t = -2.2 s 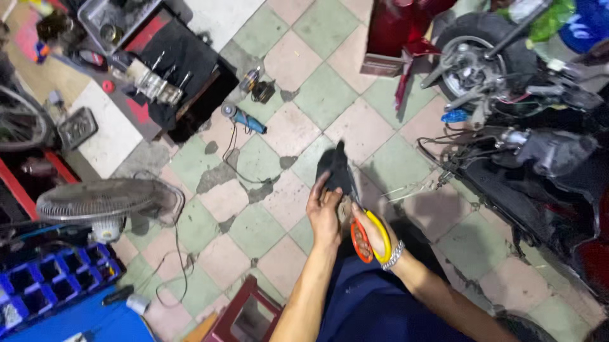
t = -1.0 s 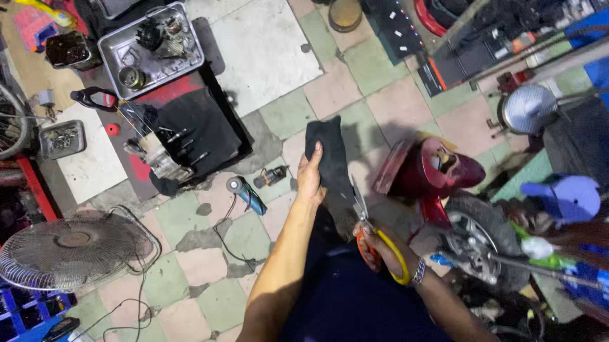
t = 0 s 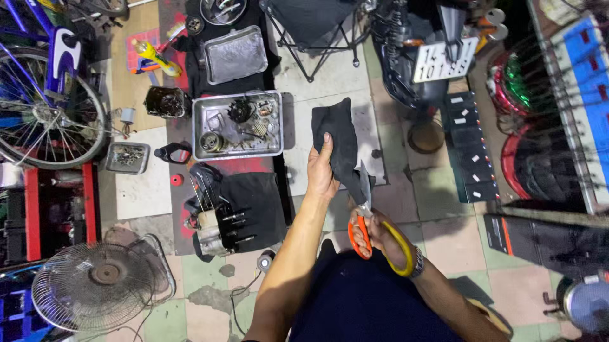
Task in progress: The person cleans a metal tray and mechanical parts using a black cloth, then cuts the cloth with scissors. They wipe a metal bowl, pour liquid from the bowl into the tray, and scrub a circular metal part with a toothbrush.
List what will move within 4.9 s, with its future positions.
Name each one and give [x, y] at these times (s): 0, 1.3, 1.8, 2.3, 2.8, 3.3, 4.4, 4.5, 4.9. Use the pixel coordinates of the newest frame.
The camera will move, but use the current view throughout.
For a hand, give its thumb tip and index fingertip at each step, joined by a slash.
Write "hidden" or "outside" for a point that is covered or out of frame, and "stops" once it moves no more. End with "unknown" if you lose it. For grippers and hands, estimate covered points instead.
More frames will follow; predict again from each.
scissors with yellow and orange handles: [370, 219] outside outside outside outside outside outside outside outside
small black cloth: [338, 144] outside outside outside outside outside outside outside outside
left hand: [326, 136]/[334, 125] outside outside outside outside outside outside outside outside
right hand: [375, 217]/[353, 224] outside outside outside outside outside outside outside outside

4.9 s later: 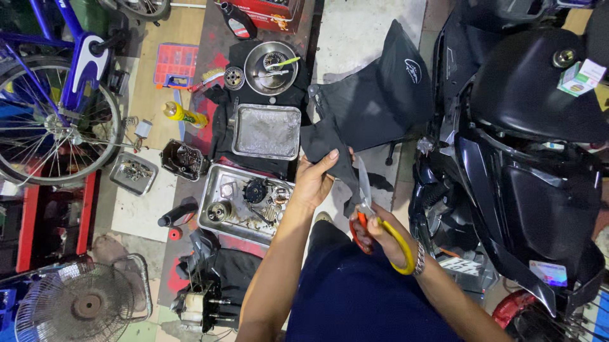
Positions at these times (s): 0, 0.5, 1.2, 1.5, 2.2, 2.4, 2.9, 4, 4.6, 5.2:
small black cloth: [333, 156] [329, 156] [334, 156] [333, 157] [340, 165] [344, 170] [346, 168] [343, 167] [349, 179] [347, 176]
left hand: [336, 153]/[339, 143] [330, 155]/[330, 141] [337, 156]/[335, 140] [340, 160]/[339, 146] [346, 173]/[343, 153] [351, 186]/[350, 174] [343, 173]/[346, 152] [351, 187]/[351, 163] [349, 158]/[339, 148] [345, 164]/[337, 154]
right hand: [370, 221]/[353, 221] [361, 214]/[357, 224] [367, 213]/[358, 222] [372, 210]/[356, 220] [376, 206]/[369, 228] [392, 202]/[372, 233] [377, 210]/[353, 207] [384, 201]/[363, 228] [376, 214]/[353, 214] [354, 219]/[354, 199]

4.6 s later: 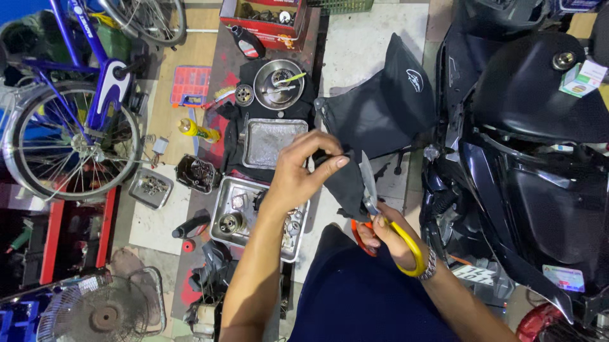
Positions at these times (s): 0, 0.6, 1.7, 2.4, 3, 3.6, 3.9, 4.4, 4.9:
scissors with yellow and orange handles: [377, 216] [370, 211] [374, 210] [359, 221] [313, 250] [327, 210] [373, 145] [545, 96] [570, 87]
small black cloth: [345, 181] [346, 180] [343, 188] [331, 200] [298, 225] [309, 199] [335, 154] [376, 66] [374, 79]
left hand: [345, 162]/[335, 153] [343, 169]/[335, 159] [345, 176]/[342, 172] [332, 187]/[330, 182] [305, 207]/[307, 206] [316, 184]/[319, 181] [342, 138]/[340, 138] [370, 56]/[371, 55] [359, 63]/[360, 68]
right hand: [374, 215]/[353, 218] [353, 221]/[355, 203] [356, 214]/[356, 202] [348, 220]/[350, 212] [320, 234]/[325, 225] [330, 214]/[334, 204] [356, 166]/[355, 168] [504, 130]/[527, 113] [549, 118]/[575, 105]

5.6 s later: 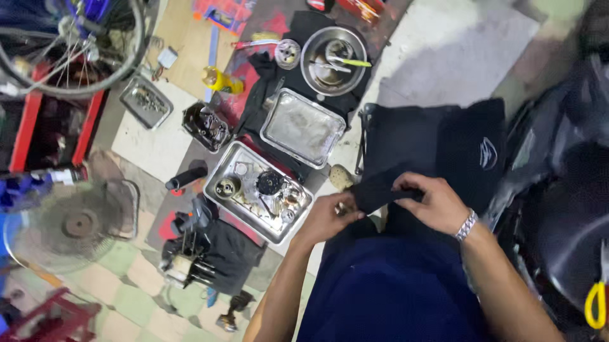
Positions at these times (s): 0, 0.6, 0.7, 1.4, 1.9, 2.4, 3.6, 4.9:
small black cloth: [379, 193] [330, 170] [331, 159] [318, 134] [297, 118] [342, 131] [323, 130] [333, 134]
left hand: [364, 217]/[355, 210] [297, 178]/[294, 178] [301, 167]/[298, 168] [311, 145]/[299, 148] [308, 106]/[293, 103] [340, 136]/[332, 127] [327, 131]/[319, 119] [339, 141]/[331, 136]
right hand: [399, 202]/[397, 187] [344, 148]/[343, 140] [333, 137]/[332, 129] [342, 120]/[339, 114] [338, 114]/[332, 107] [333, 112]/[330, 107] stops

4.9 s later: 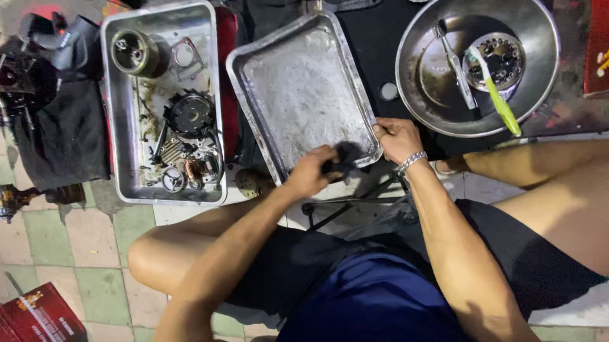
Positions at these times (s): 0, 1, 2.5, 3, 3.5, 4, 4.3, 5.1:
small black cloth: [343, 159] [364, 135] [332, 24] [295, 34] [317, 39] [321, 135] [301, 150] [306, 131]
shallow empty metal tray: [304, 98] [303, 104] [298, 102] [297, 102] [296, 98] [293, 99] [293, 104] [297, 105]
left hand: [338, 177]/[336, 160] [367, 143]/[359, 133] [338, 24]/[322, 24] [305, 37]/[294, 21] [319, 51]/[318, 26] [335, 155]/[361, 146] [300, 174]/[324, 171] [253, 123]/[248, 117]
right hand: [375, 131]/[375, 127] [376, 125]/[372, 121] [364, 145]/[368, 135] [365, 143]/[364, 123] [361, 144]/[358, 124] [364, 136]/[361, 128] [364, 134]/[362, 125] [303, 138]/[297, 120]

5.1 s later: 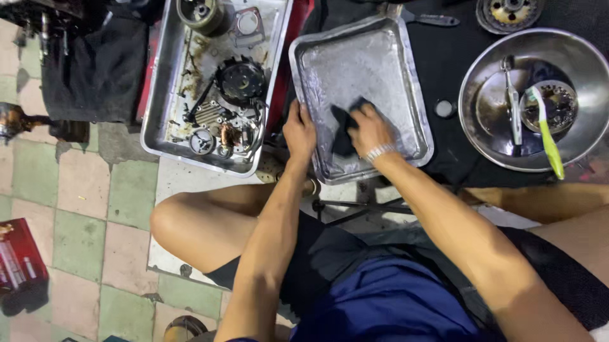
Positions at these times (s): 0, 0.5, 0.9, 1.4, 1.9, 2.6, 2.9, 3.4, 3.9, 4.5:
small black cloth: [351, 127] [376, 118] [332, 168] [359, 174] [342, 153] [395, 157] [337, 174] [386, 170] [327, 165] [324, 103]
shallow empty metal tray: [361, 98] [355, 97] [360, 97] [359, 101] [365, 104] [361, 105] [363, 106] [365, 108] [371, 108] [377, 104]
left hand: [302, 106]/[297, 99] [304, 109]/[300, 102] [307, 106]/[302, 101] [308, 111]/[303, 104] [313, 108]/[309, 102] [311, 108]/[307, 102] [312, 110]/[308, 104] [315, 107]/[311, 102] [304, 114]/[317, 128] [332, 180]/[318, 171]
right hand: [347, 133]/[346, 114] [373, 125]/[370, 109] [352, 170]/[334, 171] [350, 172]/[350, 167] [339, 143]/[344, 142] [389, 178]/[387, 163] [333, 193]/[332, 174] [383, 189]/[380, 169] [327, 178]/[330, 158] [315, 112]/[326, 97]

